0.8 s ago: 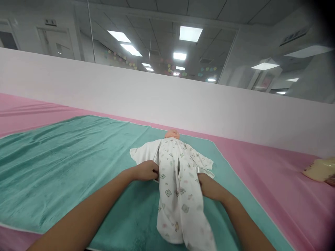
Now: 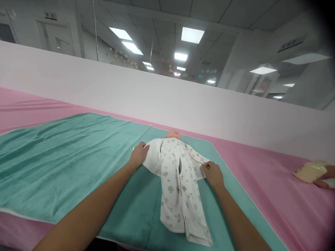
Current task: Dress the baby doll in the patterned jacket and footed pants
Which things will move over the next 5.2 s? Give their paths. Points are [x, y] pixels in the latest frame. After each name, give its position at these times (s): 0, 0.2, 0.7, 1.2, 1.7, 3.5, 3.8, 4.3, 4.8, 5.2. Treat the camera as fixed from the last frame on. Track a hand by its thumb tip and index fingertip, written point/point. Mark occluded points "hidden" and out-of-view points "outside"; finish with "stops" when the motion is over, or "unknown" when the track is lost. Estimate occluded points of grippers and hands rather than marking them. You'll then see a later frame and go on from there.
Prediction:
white patterned baby jacket: [174, 148] [174, 147] [173, 152] [174, 150] [175, 151] [174, 157] stops
left hand: [148, 145]/[146, 149] [160, 136]/[161, 139] [159, 141]/[164, 142] [166, 149]/[170, 151] [167, 151]/[170, 154] [177, 138]/[175, 139] [177, 137]/[176, 136] [176, 138]/[175, 137] [177, 138]/[177, 139] [176, 142]/[176, 143]
right hand: [204, 165]/[206, 169] [200, 163]/[202, 166] [194, 163]/[193, 163] [199, 134]/[197, 138] [187, 140]/[186, 147] [176, 140]/[173, 141] [177, 141]/[176, 140] [178, 142]/[177, 142] [178, 143]/[177, 142] [177, 146]/[178, 146]

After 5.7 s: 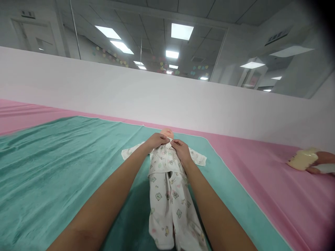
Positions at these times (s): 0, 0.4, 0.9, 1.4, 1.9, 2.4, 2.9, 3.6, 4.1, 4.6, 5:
left hand: [170, 142]/[166, 144] [170, 141]/[163, 143] [170, 142]/[166, 144] [168, 144]/[163, 143] [169, 142]/[168, 140] [168, 142]/[169, 142] [167, 152]/[168, 151] [169, 154]/[170, 153] stops
right hand: [172, 143]/[171, 143] [173, 143]/[172, 144] [171, 144]/[173, 143] [169, 145]/[172, 143] [171, 144]/[171, 142] [170, 145]/[173, 144] [170, 155]/[171, 156] [179, 150]/[178, 150] stops

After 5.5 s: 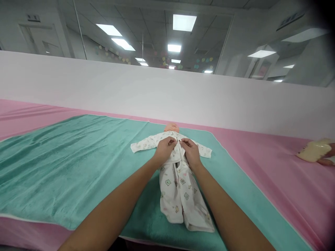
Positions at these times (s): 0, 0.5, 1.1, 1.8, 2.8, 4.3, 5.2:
left hand: [176, 142]/[177, 144] [177, 141]/[177, 142] [177, 141]/[177, 143] [176, 143]/[176, 142] [175, 144]/[176, 143] [176, 144]/[175, 141] [173, 145]/[172, 138]
right hand: [181, 142]/[181, 142] [180, 143]/[180, 143] [179, 145]/[180, 145] [177, 147]/[176, 148] stops

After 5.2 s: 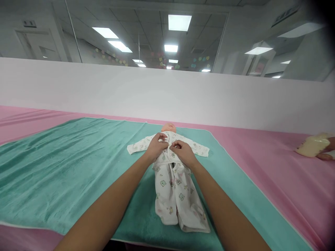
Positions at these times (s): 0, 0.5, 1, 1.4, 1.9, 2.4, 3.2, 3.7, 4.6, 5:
left hand: [168, 145]/[167, 138] [170, 145]/[167, 139] [170, 145]/[170, 141] [168, 146]/[168, 140] [168, 148]/[167, 139] [169, 147]/[170, 145] [168, 147]/[167, 149] [165, 142]/[168, 139] [123, 146]/[125, 145] [143, 148]/[144, 143]
right hand: [172, 147]/[172, 148] [173, 144]/[173, 148] [171, 147]/[173, 148] [170, 148]/[172, 148] [170, 148]/[172, 149] [171, 149]/[172, 149] [171, 148]/[171, 149] [177, 144]/[176, 139] [210, 149]/[211, 147] [192, 153]/[193, 154]

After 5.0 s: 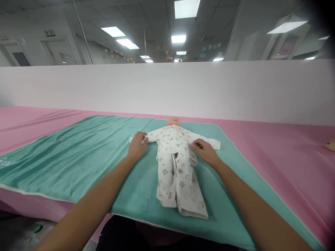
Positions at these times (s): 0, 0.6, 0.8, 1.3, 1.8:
white patterned baby pants: [178, 181] [178, 180] [176, 176] stops
left hand: [147, 141]/[148, 137] [165, 184]/[166, 176] [172, 209]/[172, 186] [153, 198]/[160, 189] [157, 187]/[159, 171]
right hand: [194, 146]/[195, 147] [188, 186]/[186, 179] [185, 214]/[178, 197] [196, 203]/[191, 201] [199, 211]/[194, 210]

